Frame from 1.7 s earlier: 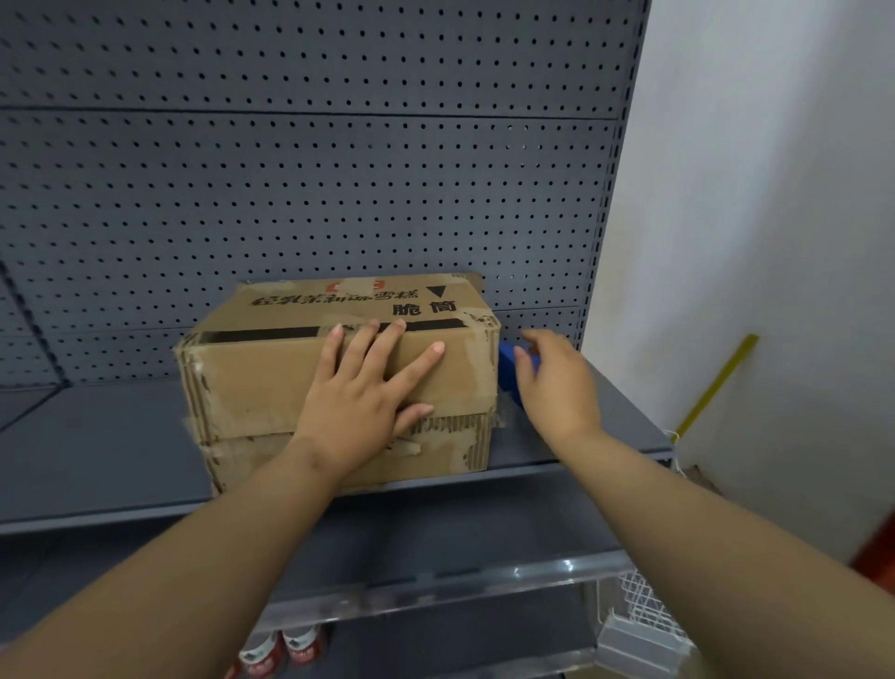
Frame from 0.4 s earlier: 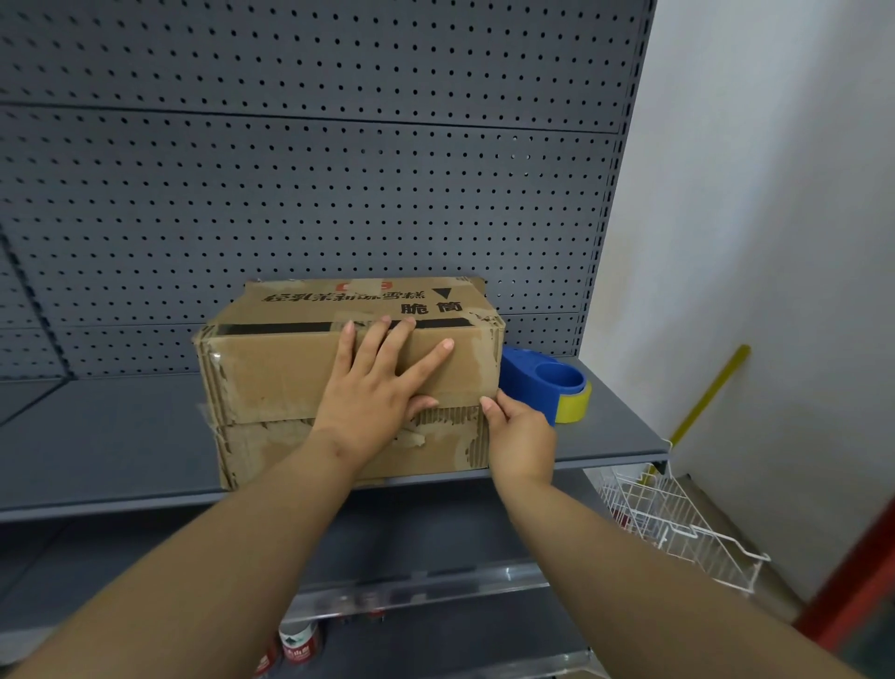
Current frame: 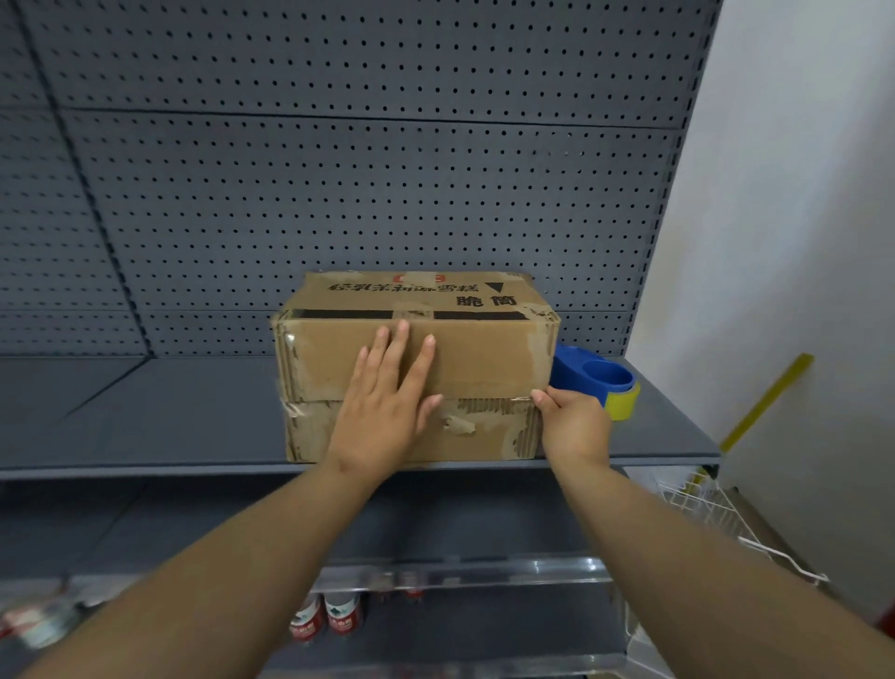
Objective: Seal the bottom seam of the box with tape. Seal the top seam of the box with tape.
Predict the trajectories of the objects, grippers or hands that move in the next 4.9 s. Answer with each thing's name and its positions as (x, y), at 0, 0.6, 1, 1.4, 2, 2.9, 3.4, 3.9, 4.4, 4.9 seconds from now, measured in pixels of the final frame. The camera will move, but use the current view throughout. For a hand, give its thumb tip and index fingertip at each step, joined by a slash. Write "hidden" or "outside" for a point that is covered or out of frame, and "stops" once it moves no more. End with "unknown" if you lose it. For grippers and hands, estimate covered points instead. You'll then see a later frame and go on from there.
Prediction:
brown cardboard box: (417, 367) (420, 369) (419, 368) (413, 367) (385, 367) (387, 372) (385, 367) (394, 360) (369, 384) (369, 384)
blue tape dispenser: (596, 382) (596, 382) (596, 382) (596, 382) (596, 382) (596, 382) (568, 375) (581, 371) (560, 191) (149, 136)
left hand: (437, 392)/(422, 335) (331, 418)/(279, 384) (288, 399)/(280, 375) (287, 396)/(281, 384) (264, 379)/(260, 388) (265, 383)/(267, 388) (346, 310)/(339, 284) (352, 303)/(349, 316) (332, 236)/(330, 254) outside/(170, 22)
right hand: (539, 386)/(545, 383) (536, 389)/(542, 387) (536, 389)/(543, 386) (535, 380)/(539, 379) (510, 385)/(514, 378) (504, 383)/(506, 385) (571, 363)/(593, 336) (575, 381)/(577, 339) (549, 215)/(585, 159) (197, 208)/(279, 59)

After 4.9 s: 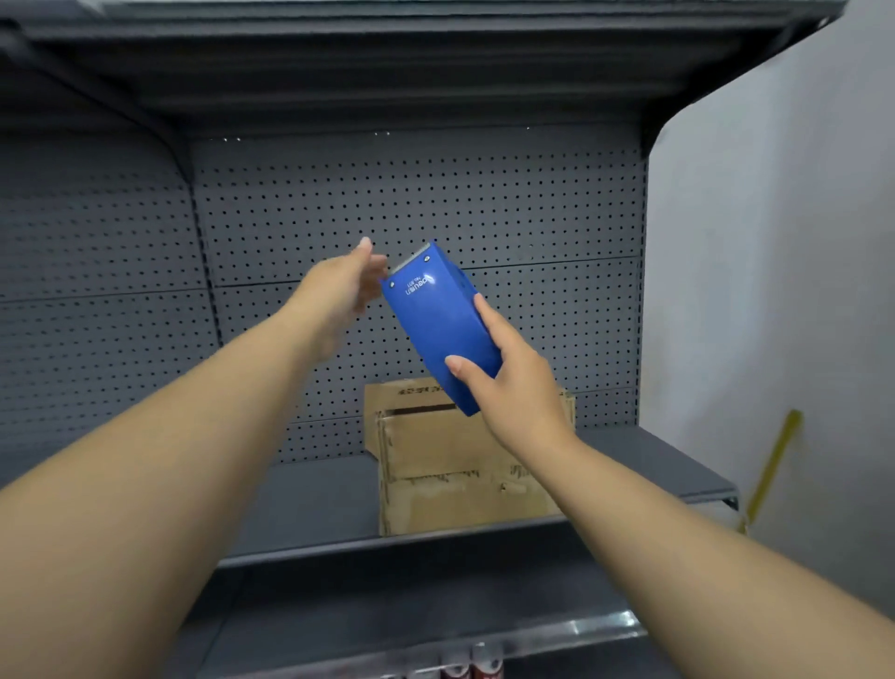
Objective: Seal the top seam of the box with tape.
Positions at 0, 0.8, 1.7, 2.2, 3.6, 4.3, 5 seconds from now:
brown cardboard box: (461, 459) (461, 459) (461, 459) (461, 459) (461, 459) (475, 442) (459, 422)
blue tape dispenser: (442, 325) (444, 390) (386, 474) (358, 498) (376, 517) (387, 507) (371, 455)
left hand: (371, 240)/(397, 264) (396, 295)/(401, 303) (374, 379)/(370, 388) (351, 339)/(348, 346) (387, 402)/(381, 407) (412, 411)/(413, 392) (411, 368)/(412, 371)
right hand: (452, 351)/(480, 286) (445, 430)/(498, 334) (353, 475)/(409, 428) (336, 471)/(373, 450) (371, 482)/(382, 487) (374, 487)/(390, 475) (358, 433)/(388, 437)

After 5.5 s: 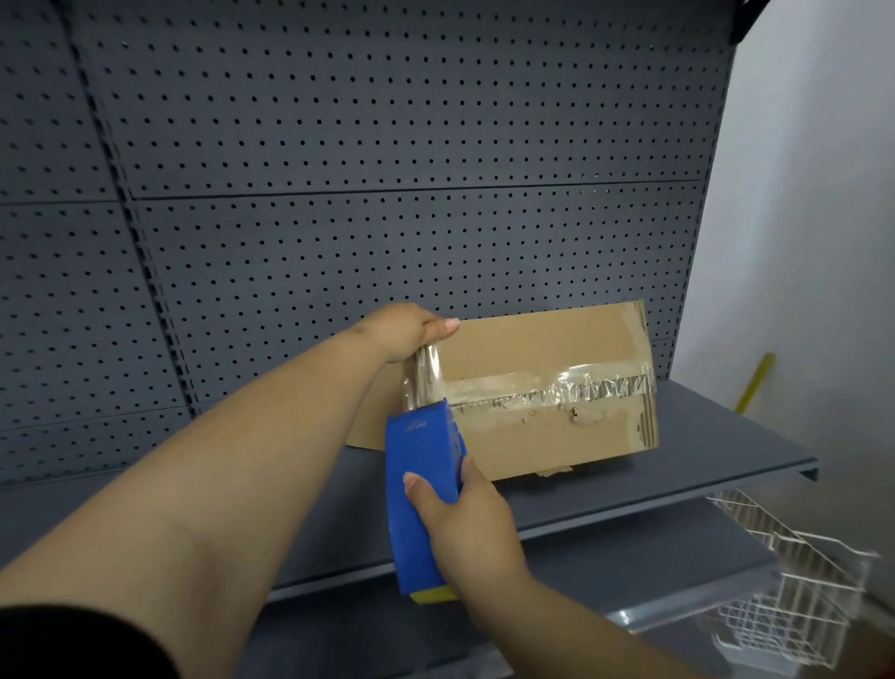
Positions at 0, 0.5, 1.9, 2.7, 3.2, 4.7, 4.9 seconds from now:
brown cardboard box: (524, 395) (528, 385) (534, 384) (532, 380) (523, 378) (544, 357) (544, 357)
blue tape dispenser: (425, 498) (422, 478) (417, 471) (424, 531) (428, 534) (469, 550) (470, 554)
left hand: (456, 321)/(445, 324) (447, 309)/(423, 309) (467, 311)/(453, 300) (467, 299)/(456, 299) (439, 312)/(424, 301) (462, 322)/(443, 284) (464, 324)/(444, 285)
right hand: (412, 466)/(434, 460) (404, 439)/(424, 448) (400, 434)/(431, 435) (407, 494)/(451, 487) (407, 491)/(440, 498) (452, 513)/(497, 487) (456, 517)/(502, 491)

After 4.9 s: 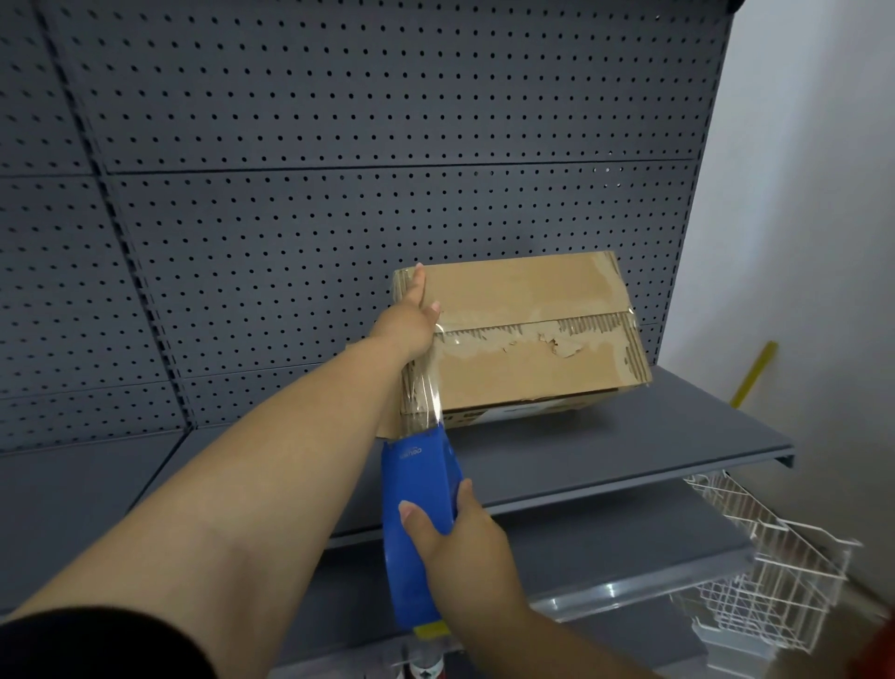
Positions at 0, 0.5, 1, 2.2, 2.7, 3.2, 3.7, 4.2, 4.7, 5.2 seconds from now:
brown cardboard box: (520, 339) (519, 337) (520, 338) (519, 341) (517, 341) (518, 344) (522, 341) (496, 363) (510, 404) (525, 412)
blue tape dispenser: (422, 526) (405, 521) (414, 515) (422, 513) (427, 511) (438, 519) (423, 541) (548, 377) (576, 328) (648, 344)
left hand: (433, 302)/(416, 264) (430, 301)/(411, 262) (435, 296)/(415, 274) (487, 351)/(428, 281) (508, 355)/(428, 278) (502, 361)/(428, 284) (504, 352)/(431, 275) (443, 326)/(391, 286) (436, 377)/(398, 328) (560, 377)/(540, 307)
right hand: (406, 490)/(461, 468) (381, 479)/(423, 477) (405, 461)/(443, 435) (387, 494)/(422, 443) (392, 480)/(433, 427) (408, 485)/(424, 452) (379, 530)/(414, 476) (529, 369)/(553, 300) (557, 317)/(601, 254) (632, 334)/(655, 272)

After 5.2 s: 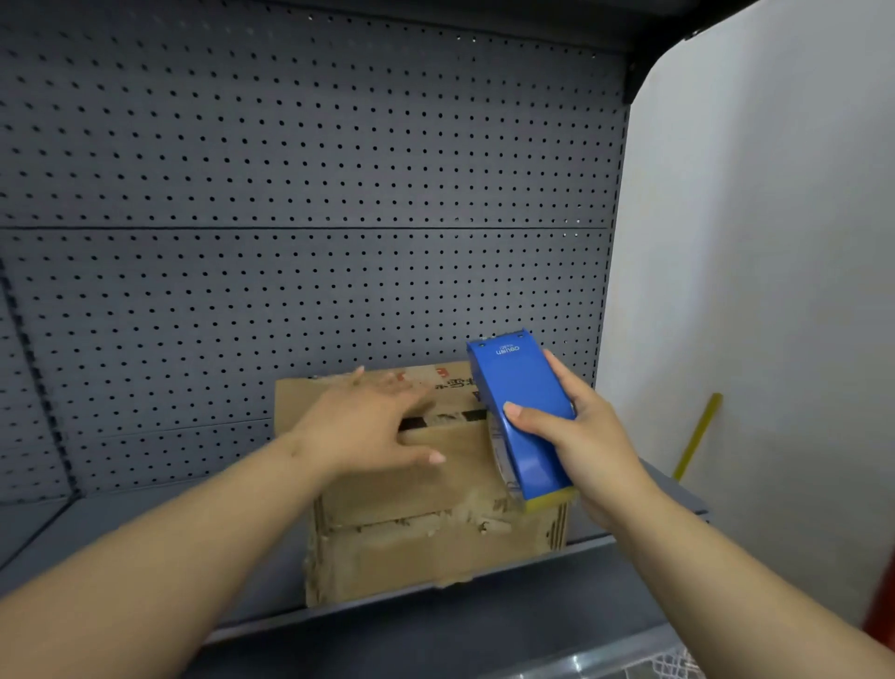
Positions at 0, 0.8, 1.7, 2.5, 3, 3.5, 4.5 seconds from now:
brown cardboard box: (434, 479) (367, 487) (381, 499) stops
blue tape dispenser: (523, 417) (464, 433) (447, 436) (857, 538) outside outside (694, 521)
left hand: (445, 449)/(435, 372) (351, 480)/(369, 406) (404, 304)/(424, 338) (600, 369)/(631, 398) (836, 481)/(834, 422) (773, 405)/(783, 434) (503, 353)/(488, 361)
right hand: (503, 408)/(532, 343) (440, 429)/(469, 360) (413, 469)/(483, 348) (826, 629)/outside outside outside (766, 492)/(672, 347)

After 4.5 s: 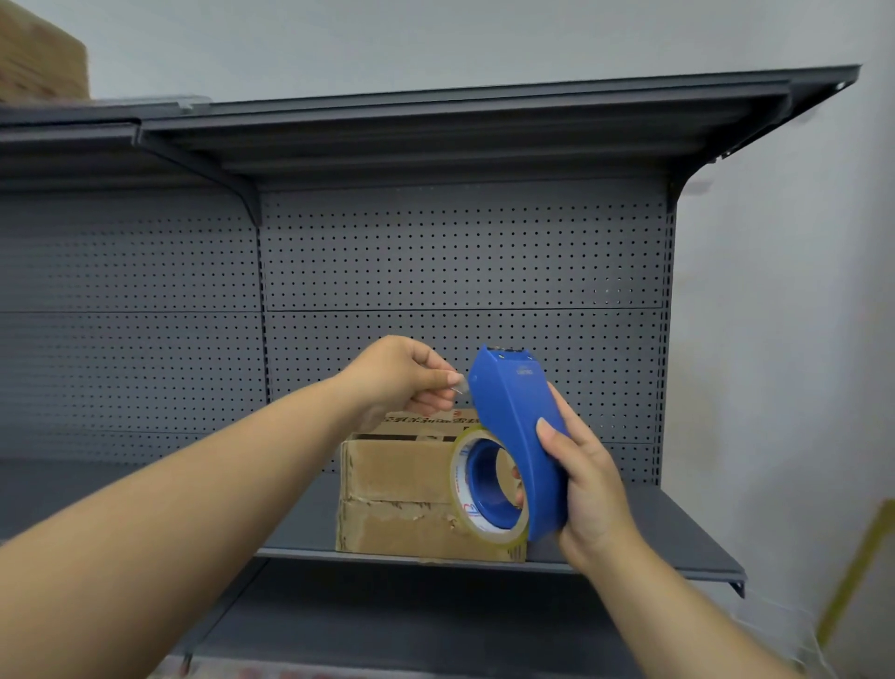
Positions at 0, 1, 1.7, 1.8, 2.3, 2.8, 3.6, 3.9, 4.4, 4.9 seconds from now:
brown cardboard box: (420, 483) (420, 483) (420, 483) (420, 483) (420, 483) (420, 483) (420, 483) (427, 466) (435, 456) (436, 444)
blue tape dispenser: (512, 448) (528, 446) (559, 489) (564, 504) (544, 509) (537, 520) (540, 524) (539, 519) (532, 455) (523, 433)
left hand: (459, 377)/(456, 381) (488, 346)/(475, 330) (537, 400)/(526, 384) (544, 417)/(534, 400) (532, 432)/(524, 419) (530, 428)/(522, 417) (533, 434)/(524, 440) (520, 449)/(532, 427) (520, 397)/(527, 395) (520, 385)/(533, 379)
right hand: (523, 429)/(527, 378) (517, 454)/(555, 390) (543, 484)/(586, 440) (548, 497)/(588, 459) (530, 502)/(568, 468) (524, 510)/(562, 481) (528, 507)/(561, 483) (523, 511)/(558, 476) (516, 438)/(549, 411) (514, 416)/(520, 403)

